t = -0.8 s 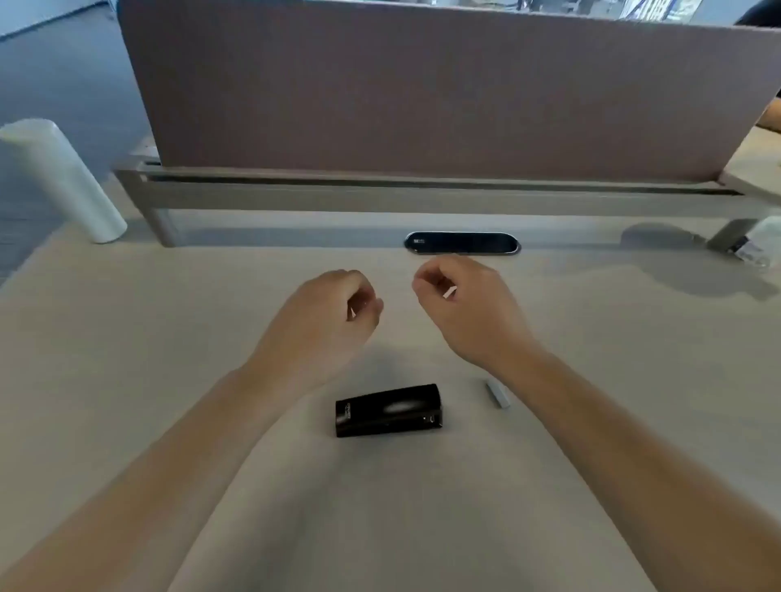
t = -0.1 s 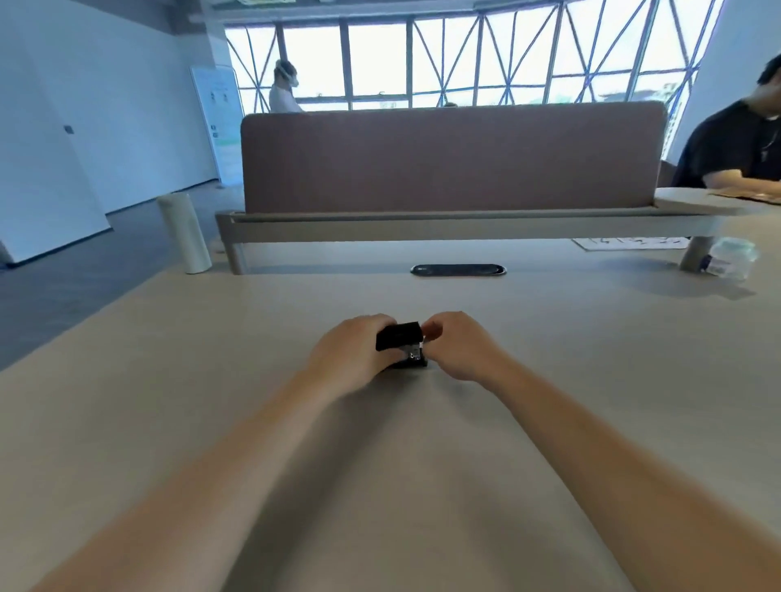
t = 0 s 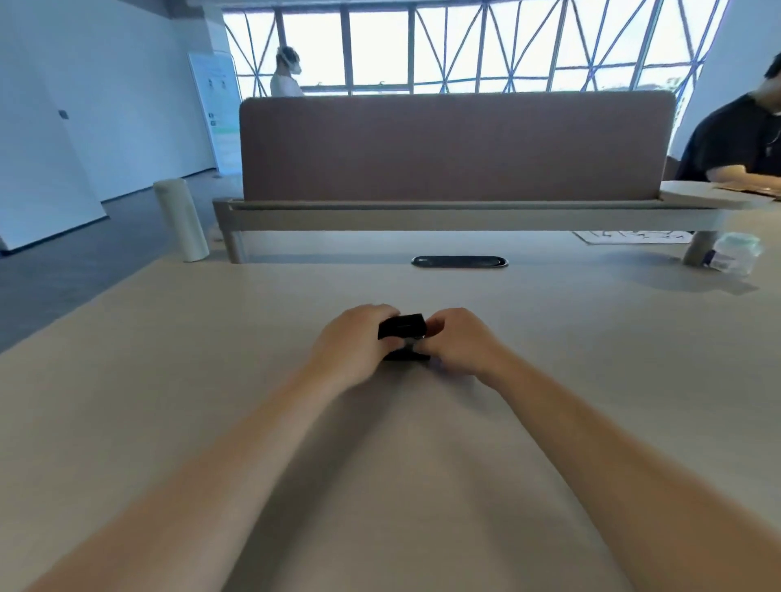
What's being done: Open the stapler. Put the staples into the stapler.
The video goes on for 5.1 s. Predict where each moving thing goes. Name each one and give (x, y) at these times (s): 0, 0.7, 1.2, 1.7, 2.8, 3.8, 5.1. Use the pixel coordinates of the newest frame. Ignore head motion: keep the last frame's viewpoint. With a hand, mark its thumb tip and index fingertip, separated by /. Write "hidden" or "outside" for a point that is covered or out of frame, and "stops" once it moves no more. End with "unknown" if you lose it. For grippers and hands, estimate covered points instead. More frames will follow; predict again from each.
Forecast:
black stapler: (402, 338) (380, 344) (378, 345) (396, 343) (389, 344) (394, 345) (399, 341)
left hand: (402, 339)/(401, 337) (334, 298)/(324, 260) (300, 308)/(288, 327) (380, 322)/(374, 296) (380, 319)/(383, 299) (386, 337)/(398, 339) (389, 327)/(399, 316)
right hand: (419, 348)/(427, 348) (420, 346)/(428, 344) (420, 342)/(424, 339) (438, 340)/(440, 325) (415, 324)/(419, 325) (416, 328)/(417, 331) (431, 335)/(427, 326)

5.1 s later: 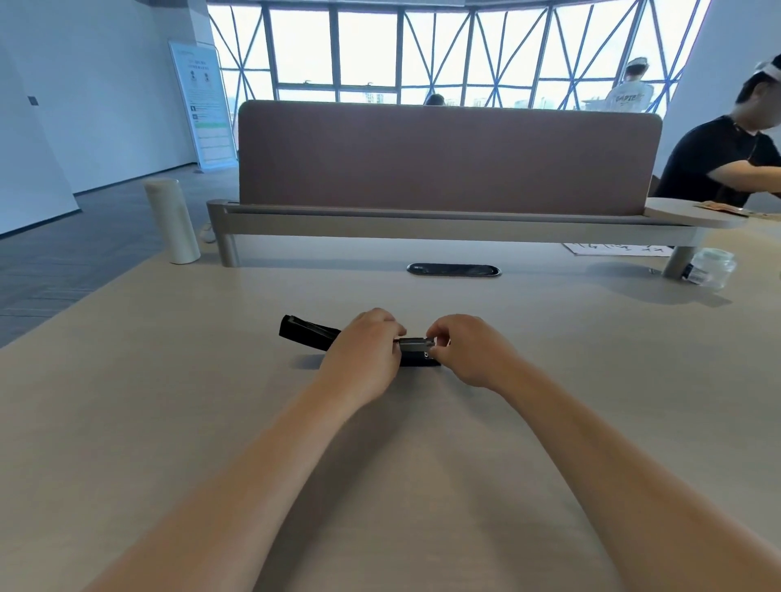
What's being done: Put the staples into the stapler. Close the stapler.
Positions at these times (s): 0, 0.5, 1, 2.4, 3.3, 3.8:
black stapler: (403, 352) (386, 352) (395, 353) (408, 346) (303, 285) (274, 274)
left hand: (392, 337)/(402, 326) (315, 323)/(304, 321) (380, 294)/(383, 272) (395, 349)/(393, 313) (270, 292)/(279, 293) (246, 282)/(258, 275)
right hand: (432, 345)/(427, 335) (432, 348)/(428, 344) (432, 351)/(427, 347) (426, 357)/(432, 339) (324, 280)/(327, 268) (291, 267)/(297, 258)

